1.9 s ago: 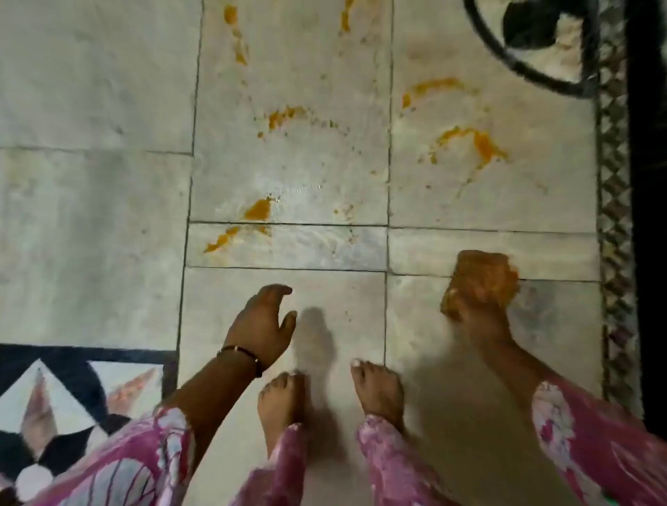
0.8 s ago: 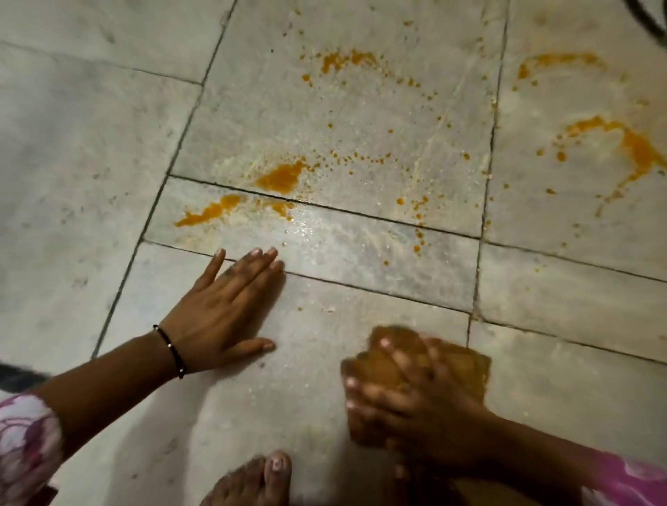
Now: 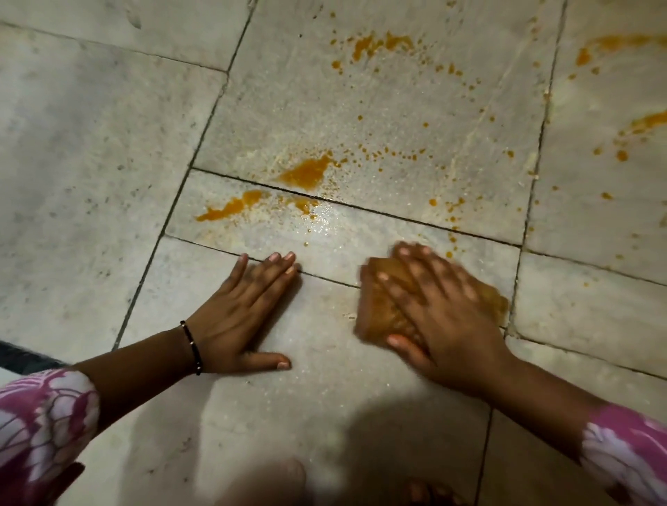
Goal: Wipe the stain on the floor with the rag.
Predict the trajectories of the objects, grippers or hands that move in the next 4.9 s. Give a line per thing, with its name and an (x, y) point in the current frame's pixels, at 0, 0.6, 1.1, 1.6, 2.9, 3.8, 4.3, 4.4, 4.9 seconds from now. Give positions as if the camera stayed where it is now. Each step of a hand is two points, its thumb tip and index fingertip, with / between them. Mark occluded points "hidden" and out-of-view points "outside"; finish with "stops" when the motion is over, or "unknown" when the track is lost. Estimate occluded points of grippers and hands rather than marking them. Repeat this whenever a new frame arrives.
folded brown rag: (427, 303) (489, 389) (479, 310) (496, 279) (527, 235) (475, 256) (514, 303) (572, 274) (533, 258)
left hand: (296, 357)/(297, 263) (359, 357)/(375, 274) stops
right hand: (384, 333)/(383, 270) (456, 436)/(435, 362) (431, 345)/(432, 279) (443, 303)/(456, 237) (470, 237)/(485, 194) (427, 264)/(432, 220) (461, 309)/(471, 260) (521, 266)/(540, 221) (486, 268)/(490, 215)

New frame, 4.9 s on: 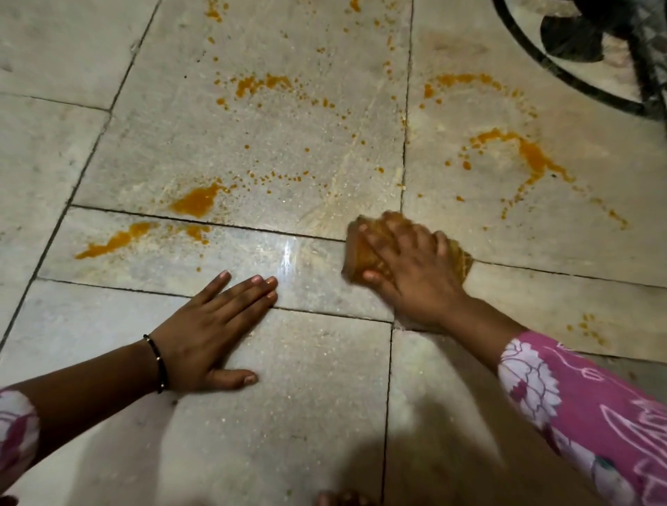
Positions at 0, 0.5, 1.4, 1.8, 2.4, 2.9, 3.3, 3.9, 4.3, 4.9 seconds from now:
folded brown rag: (404, 256) (267, 276) (170, 318) (114, 385) (146, 290) (239, 297) (258, 211) (236, 196) (142, 228) (162, 249)
left hand: (260, 371)/(273, 292) (174, 378)/(162, 301) (72, 227)/(41, 188) (29, 245)/(11, 205) (30, 283)/(19, 243) (66, 289)/(27, 241) (66, 291)/(37, 246) (117, 291)/(97, 245) (111, 289)/(73, 238) (115, 288)/(92, 243)
right hand: (366, 270)/(367, 223) (228, 310)/(211, 260) (139, 364)/(129, 316) (52, 399)/(58, 355) (97, 314)/(111, 271) (194, 299)/(216, 257) (215, 194)/(236, 160) (190, 184)/(208, 153) (85, 239)/(96, 202) (111, 263)/(131, 224)

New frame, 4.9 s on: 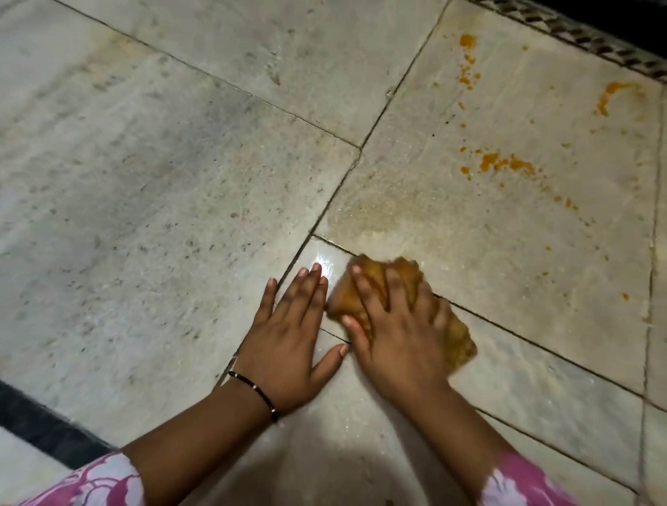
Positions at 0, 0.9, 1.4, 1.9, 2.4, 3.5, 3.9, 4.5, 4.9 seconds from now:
folded brown rag: (399, 315) (492, 283) (443, 271) (404, 327) (420, 370) (494, 366) (615, 447) (627, 312) (569, 272)
left hand: (343, 341)/(322, 280) (343, 340)/(321, 279) (342, 340)/(320, 279) (342, 341)/(320, 280) (342, 341)/(320, 280) (435, 372)/(401, 279) (443, 370)/(467, 280) (522, 304)/(462, 253) (507, 302)/(464, 255)
right hand: (347, 313)/(361, 272) (451, 255)/(471, 222) (401, 251)/(414, 215) (357, 305)/(373, 267) (369, 347)/(388, 311) (441, 380)/(437, 321) (601, 490)/(546, 413) (578, 327)/(560, 279) (533, 279)/(520, 245)

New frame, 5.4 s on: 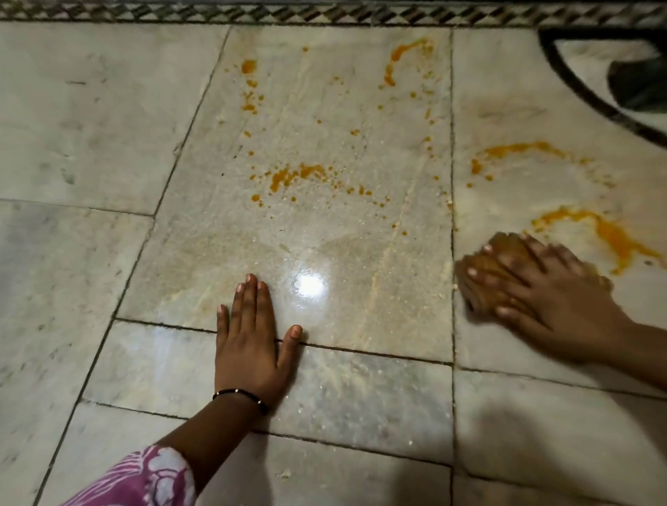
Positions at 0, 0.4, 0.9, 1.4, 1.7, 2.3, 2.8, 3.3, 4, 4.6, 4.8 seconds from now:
folded brown rag: (521, 280) (498, 379) (549, 383) (581, 371) outside outside outside outside outside (637, 408) outside
left hand: (296, 323)/(263, 282) (386, 343)/(359, 284) (461, 383)/(446, 313) (460, 382)/(443, 316) (461, 381)/(443, 314) (579, 484)/(564, 398) (554, 472)/(552, 393) (522, 471)/(533, 406) (529, 421)/(504, 349) (522, 349)/(511, 289) (521, 348)/(510, 288)
right hand: (490, 301)/(469, 262) (461, 405)/(442, 355) (497, 387)/(496, 338) (521, 369)/(523, 328) outside/(639, 458) outside outside/(601, 480) outside (593, 356)/(633, 297) outside/(656, 433) outside

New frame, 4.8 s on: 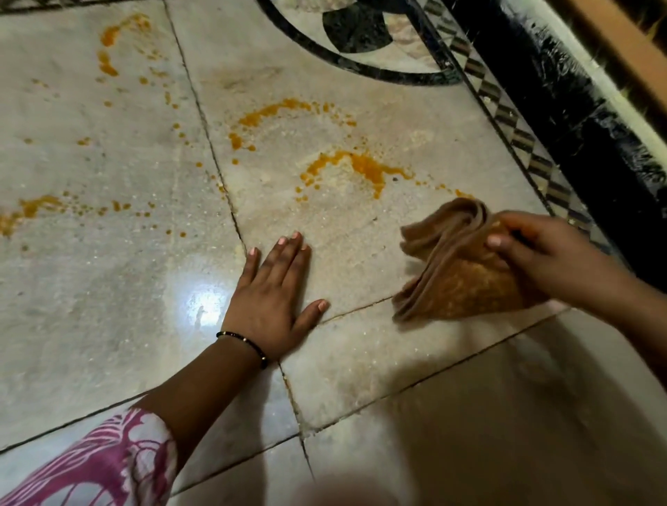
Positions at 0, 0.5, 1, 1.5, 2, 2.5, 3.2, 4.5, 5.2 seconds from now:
folded brown rag: (467, 265) (462, 272) (424, 203) (434, 166) (454, 205) (413, 239) (419, 233) (443, 293) (441, 290)
left hand: (325, 295)/(304, 244) (324, 296)/(304, 245) (325, 295)/(304, 244) (325, 296)/(303, 247) (325, 296)/(303, 247) (325, 293)/(292, 239) (327, 291)/(273, 230) (327, 292)/(277, 235) (326, 293)/(279, 239)
right hand: (474, 236)/(470, 243) (419, 286)/(435, 231) (381, 212)/(408, 161) (399, 156)/(420, 127) (425, 201)/(430, 169) (386, 247)/(377, 220) (392, 244)/(382, 220) (415, 315)/(399, 280) (419, 312)/(406, 289)

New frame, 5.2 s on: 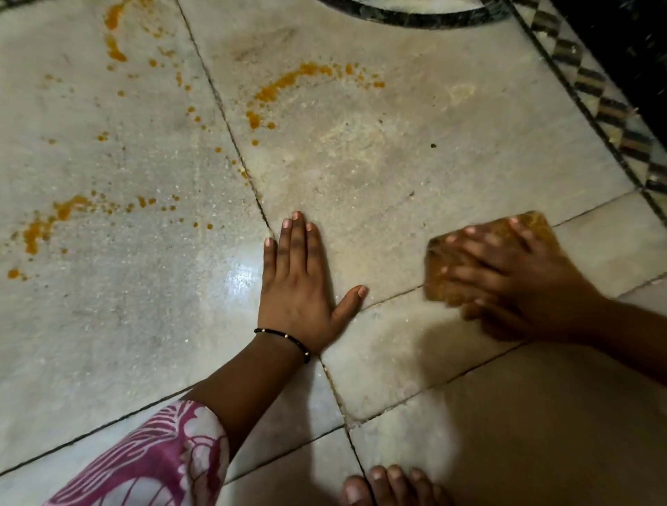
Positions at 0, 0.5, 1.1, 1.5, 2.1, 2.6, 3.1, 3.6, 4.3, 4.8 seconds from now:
folded brown rag: (492, 269) (439, 196) (383, 50) (461, 56) (440, 73) (444, 112) (479, 28) (384, 154) (177, 283) (334, 224)
left hand: (362, 279)/(308, 223) (380, 188)/(333, 132) (377, 198)/(332, 147) (378, 194)/(332, 147) (377, 201)/(332, 150) (377, 200)/(332, 150) (376, 199)/(331, 149) (294, 214)/(281, 143) (97, 309)/(89, 249) (150, 370)/(148, 298)
right hand: (467, 295)/(449, 270) (401, 208)/(393, 170) (343, 54)/(346, 22) (423, 49)/(435, 21) (405, 84)/(406, 50) (411, 128)/(412, 93) (445, 15)/outside (341, 158)/(348, 121) (140, 305)/(152, 252) (302, 184)/(336, 155)

